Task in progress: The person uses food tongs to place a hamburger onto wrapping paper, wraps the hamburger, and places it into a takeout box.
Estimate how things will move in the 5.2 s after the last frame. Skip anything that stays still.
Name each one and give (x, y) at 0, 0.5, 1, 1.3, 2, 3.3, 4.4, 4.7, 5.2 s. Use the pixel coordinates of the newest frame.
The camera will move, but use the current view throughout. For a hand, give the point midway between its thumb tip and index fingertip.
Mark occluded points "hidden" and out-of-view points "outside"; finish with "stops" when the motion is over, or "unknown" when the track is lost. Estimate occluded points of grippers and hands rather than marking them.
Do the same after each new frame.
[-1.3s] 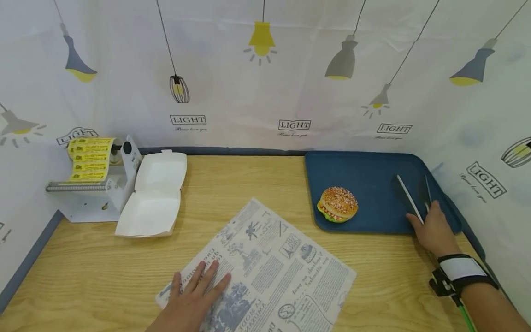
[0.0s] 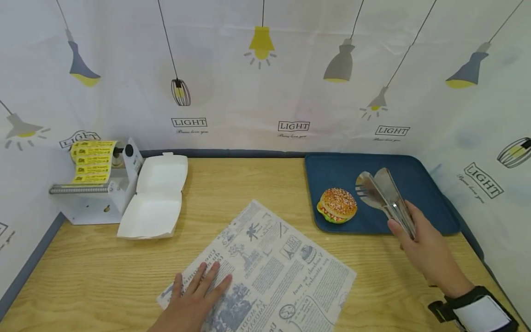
metal food tongs: (398, 214) (389, 230) (378, 233) (378, 234) (381, 234) (318, 288) (430, 211) (435, 219) (432, 223)
sesame bun hamburger: (337, 206) (337, 206) (335, 205) (335, 205) (333, 201) (261, 280) (261, 272) stops
right hand: (391, 206) (380, 222) (368, 226) (366, 226) (367, 226) (313, 289) (423, 207) (430, 214) (425, 217)

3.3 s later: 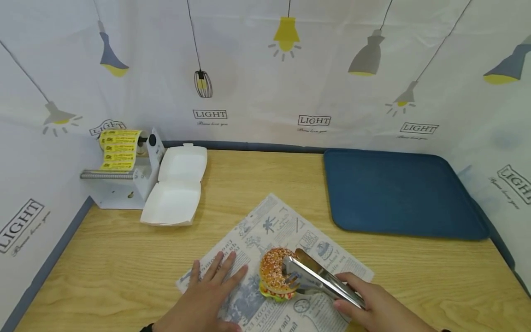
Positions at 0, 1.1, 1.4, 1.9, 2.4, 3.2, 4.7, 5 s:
metal food tongs: (334, 286) (458, 215) (462, 224) (458, 228) (456, 226) (455, 235) stops
right hand: (328, 286) (449, 211) (456, 218) (450, 221) (449, 222) (355, 252) (323, 269) (322, 270)

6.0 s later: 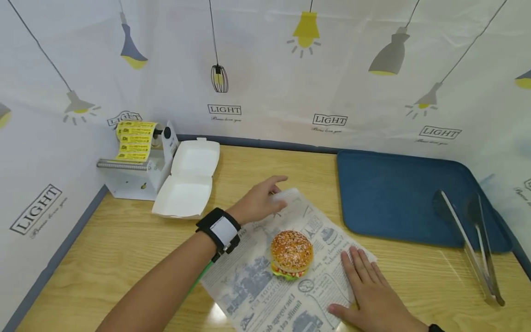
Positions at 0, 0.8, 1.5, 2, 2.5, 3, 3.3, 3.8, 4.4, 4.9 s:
newsprint-patterned wrapping paper: (287, 262) (289, 276) (288, 277) stops
left hand: (287, 189) (289, 255) (295, 266) (296, 267) (296, 264) (297, 263) (293, 266) (289, 271) stops
right hand: (332, 272) (334, 272) (335, 271) (335, 271) (334, 271) (321, 293) (308, 315) (301, 306) (311, 309) (317, 307)

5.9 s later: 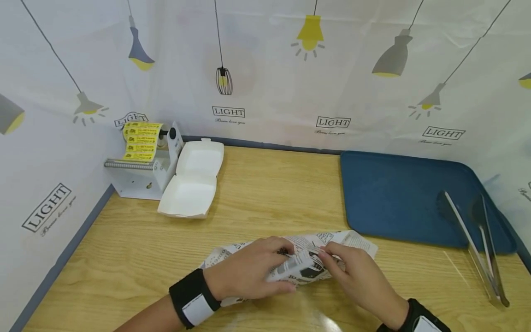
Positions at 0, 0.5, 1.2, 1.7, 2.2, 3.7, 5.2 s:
left hand: (293, 272) (291, 234) (289, 243) (297, 252) (298, 249) (299, 251) (303, 252)
right hand: (317, 255) (315, 244) (314, 244) (308, 244) (303, 248) (354, 246) (332, 252)

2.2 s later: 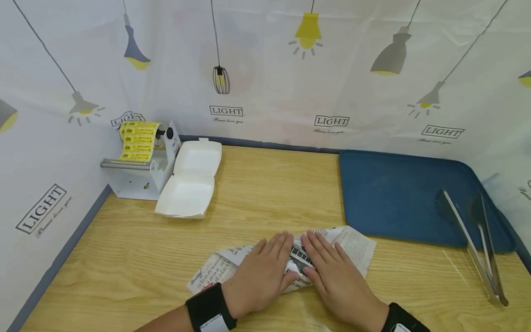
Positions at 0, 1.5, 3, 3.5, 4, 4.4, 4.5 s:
right hand: (301, 248) (353, 245) (331, 252) (324, 245) (324, 232) (315, 244) (312, 244)

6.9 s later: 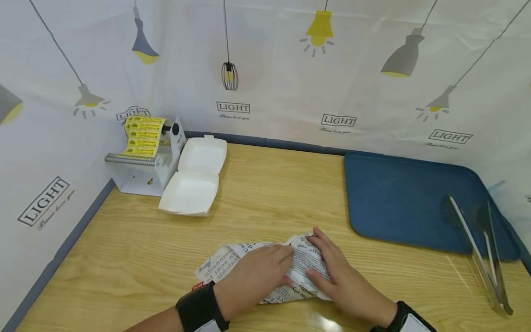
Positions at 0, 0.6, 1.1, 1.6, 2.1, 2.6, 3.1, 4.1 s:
newsprint-patterned wrapping paper: (289, 270) (290, 270) (290, 269) (289, 269) (288, 268) (281, 268) (270, 269) (276, 270)
left hand: (292, 265) (298, 265) (298, 266) (296, 266) (297, 265) (289, 253) (212, 250) (241, 251)
right hand: (305, 249) (313, 241) (312, 257) (310, 259) (304, 254) (302, 245) stops

